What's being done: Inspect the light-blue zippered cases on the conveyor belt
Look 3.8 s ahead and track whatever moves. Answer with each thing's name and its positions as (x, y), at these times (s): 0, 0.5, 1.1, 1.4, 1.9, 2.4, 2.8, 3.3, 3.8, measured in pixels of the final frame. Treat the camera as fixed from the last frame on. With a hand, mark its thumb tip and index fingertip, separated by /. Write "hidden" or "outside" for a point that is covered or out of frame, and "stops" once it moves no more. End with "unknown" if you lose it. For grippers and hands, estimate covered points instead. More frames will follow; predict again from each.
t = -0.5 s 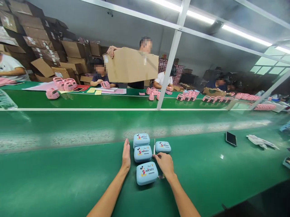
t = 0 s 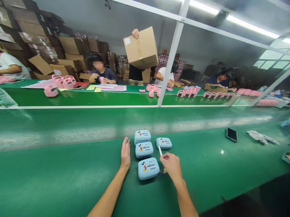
white pointed hand tool: (160, 151) (182, 161) (177, 161) (177, 161) (177, 161) (177, 161) (168, 150) (173, 153) (166, 153)
light-blue Mickey case: (148, 168) (148, 168) (148, 168) (147, 165) (147, 164) (150, 160) (153, 158) stops
left hand: (127, 143)/(126, 137) (124, 159)/(125, 151) (131, 156)/(130, 149) (136, 156)/(133, 151) (133, 140)/(131, 134) (141, 138)/(139, 132) (140, 139)/(137, 133) (139, 142)/(137, 137) (139, 144)/(137, 139)
right hand: (163, 156)/(162, 161) (179, 166)/(181, 163) (160, 163)/(160, 154) (158, 159)/(156, 153) (145, 174)/(153, 154) (151, 171)/(152, 152) (172, 156)/(170, 150) (178, 158)/(176, 159) (170, 159)/(169, 157)

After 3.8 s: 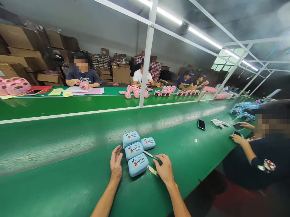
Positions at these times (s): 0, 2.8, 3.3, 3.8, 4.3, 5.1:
nested light-blue case shells with black lining: hidden (196, 143) (196, 143) (180, 151) (112, 157) (80, 175)
right hand: (155, 160)/(154, 157) (143, 204)/(145, 211) (177, 162)/(181, 150) (180, 156)/(182, 144) (122, 176)/(121, 146) (96, 168)/(102, 153)

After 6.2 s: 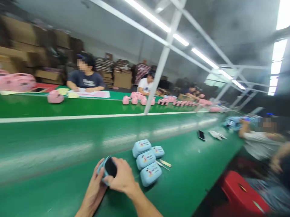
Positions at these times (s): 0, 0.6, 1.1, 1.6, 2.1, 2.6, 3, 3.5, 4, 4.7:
nested light-blue case shells with black lining: (107, 169) (115, 168) (112, 174) (110, 172) (126, 171) (129, 176) (129, 173) (111, 174) (114, 177) (118, 177)
left hand: (106, 167)/(104, 160) (107, 167)/(107, 158) (107, 174)/(108, 162) (109, 170)/(110, 165) (119, 183)/(113, 158) (120, 189)/(130, 166) (125, 184)/(126, 165) (106, 177)/(111, 161) (112, 183)/(116, 174) (114, 182)/(119, 173)
right hand: (106, 180)/(110, 159) (115, 171)/(119, 154) (109, 183)/(114, 161) (111, 191)/(108, 169) (125, 178)/(126, 165) (130, 176)/(131, 162) (127, 177)/(131, 159) (137, 167)/(137, 155) (116, 194)/(109, 178) (121, 190)/(114, 175)

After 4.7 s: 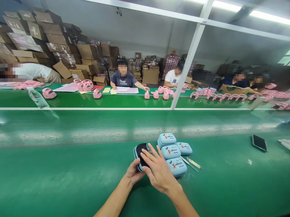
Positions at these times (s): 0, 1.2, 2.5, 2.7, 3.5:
nested light-blue case shells with black lining: (142, 156) (143, 145) (148, 140) stops
light-blue Mickey case: (167, 139) (167, 139) (166, 131) (168, 130) (138, 140)
left hand: (140, 159)/(144, 155) (141, 153)/(145, 142) unknown
right hand: (144, 167)/(140, 154) (152, 190)/(145, 186) (173, 130)/(172, 130) (174, 130)/(172, 131) (145, 146)/(146, 135)

